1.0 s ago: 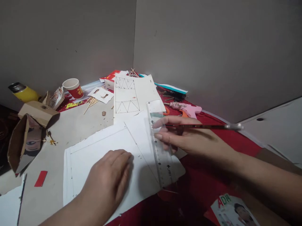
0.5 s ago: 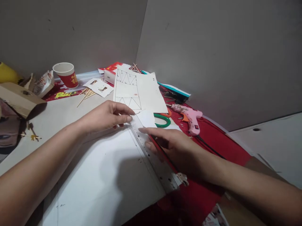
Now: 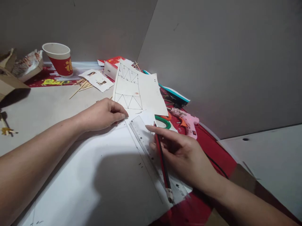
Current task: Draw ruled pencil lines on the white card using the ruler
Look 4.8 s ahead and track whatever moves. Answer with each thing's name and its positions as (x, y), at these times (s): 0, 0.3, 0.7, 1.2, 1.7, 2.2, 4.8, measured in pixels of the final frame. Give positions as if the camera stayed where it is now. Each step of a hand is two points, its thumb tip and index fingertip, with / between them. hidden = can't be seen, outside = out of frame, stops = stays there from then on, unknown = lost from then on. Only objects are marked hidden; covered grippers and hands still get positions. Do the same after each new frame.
clear plastic ruler: (152, 153) (150, 151) (150, 149) (145, 136) (136, 122) (137, 128) (145, 158)
red and black pencil: (162, 160) (158, 155) (160, 148) (153, 133) (141, 118) (143, 124) (163, 160)
left hand: (128, 117)/(129, 121) (128, 118)/(129, 120) (127, 115)/(130, 116) (129, 113)/(130, 107) (125, 111)/(128, 104) (120, 105)/(122, 98) unknown
right hand: (151, 143)/(143, 129) (147, 138)/(142, 126) (145, 137)/(143, 124) (140, 124)/(141, 113) (134, 112)/(134, 101) (134, 116)/(134, 105) (143, 147)/(133, 146)

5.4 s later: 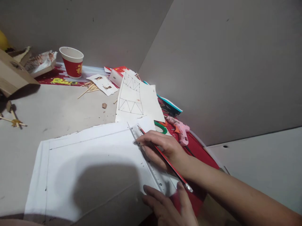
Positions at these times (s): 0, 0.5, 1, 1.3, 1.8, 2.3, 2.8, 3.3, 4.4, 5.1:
clear plastic ruler: (150, 161) (151, 160) (154, 154) (162, 156) (184, 172) (138, 171) (142, 172) (145, 170) (146, 170) (145, 173)
red and black pencil: (164, 157) (166, 155) (185, 142) (192, 138) (222, 149) (188, 136) (192, 141) (189, 143) (218, 135) (216, 132)
right hand: (145, 145)/(137, 144) (146, 146)/(138, 141) (158, 134)/(155, 128) (158, 138)/(157, 132) (178, 134)/(178, 125) (169, 122)/(166, 123) (173, 122)/(168, 124) (170, 124)/(165, 126) (189, 120)/(175, 126) (181, 126)/(180, 130)

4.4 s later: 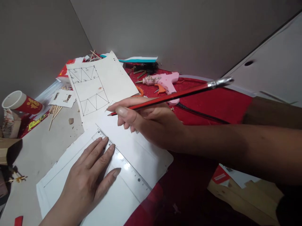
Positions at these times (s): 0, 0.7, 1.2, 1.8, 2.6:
clear plastic ruler: (124, 169) (123, 172) (124, 172) (124, 172) (110, 208)
red and black pencil: (168, 98) (162, 96) (138, 110) (161, 135) (142, 189)
left hand: (114, 169)/(115, 147) (111, 171)/(115, 150) (111, 169)/(115, 149) (113, 170)/(115, 150) (96, 201)/(91, 189)
right hand: (117, 108)/(112, 121) (119, 117)/(118, 123) (124, 140)/(129, 147) (136, 156)/(135, 160) outside/(134, 214)

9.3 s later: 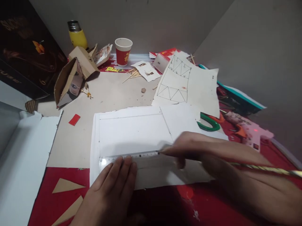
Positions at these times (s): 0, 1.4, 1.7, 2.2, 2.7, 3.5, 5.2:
clear plastic ruler: (136, 158) (106, 163) (106, 163) (106, 162) (106, 162) (110, 161) (141, 157)
red and black pencil: (231, 163) (128, 138) (127, 133) (126, 129) (133, 135) (146, 132) (203, 130)
left hand: (143, 208)/(135, 167) (143, 206)/(134, 170) (137, 202)/(133, 169) (131, 199)/(134, 165) (132, 203)/(133, 166) (132, 200)/(134, 166) (143, 203)/(144, 161)
right hand: (183, 156)/(164, 161) (108, 153)/(111, 156) (113, 152)/(119, 153) (121, 150)/(127, 150) (122, 150)/(129, 151) (133, 149)/(138, 152) (183, 145)/(194, 152)

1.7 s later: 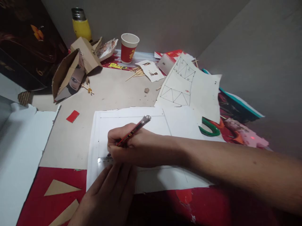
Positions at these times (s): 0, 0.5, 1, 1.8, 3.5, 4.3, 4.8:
clear plastic ruler: (105, 163) (105, 163) (105, 163) (109, 162) (142, 159) (144, 159) (146, 160)
red and black pencil: (131, 134) (131, 129) (137, 137) (151, 134) (210, 135) (234, 135) (239, 136)
left hand: (136, 206)/(133, 171) (129, 203)/(135, 167) (130, 206)/(134, 168) (131, 204)/(135, 169) (141, 207)/(145, 164) unknown
right hand: (115, 153)/(122, 155) (124, 152)/(131, 152) (125, 152)/(133, 154) (136, 151)/(142, 154) (188, 149)/(200, 158) (207, 148)/(222, 155) (209, 150)/(225, 158)

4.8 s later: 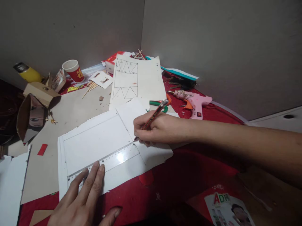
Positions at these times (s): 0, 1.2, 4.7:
clear plastic ruler: (109, 163) (87, 189) hidden
red and black pencil: (152, 119) (110, 100) (133, 119)
white card with ruled lines: (113, 146) (108, 155) (107, 151)
left hand: (112, 202)/(103, 167) (68, 207)/(71, 200) unknown
right hand: (138, 137)/(146, 140) (94, 119)/(99, 115) (121, 117)/(122, 117)

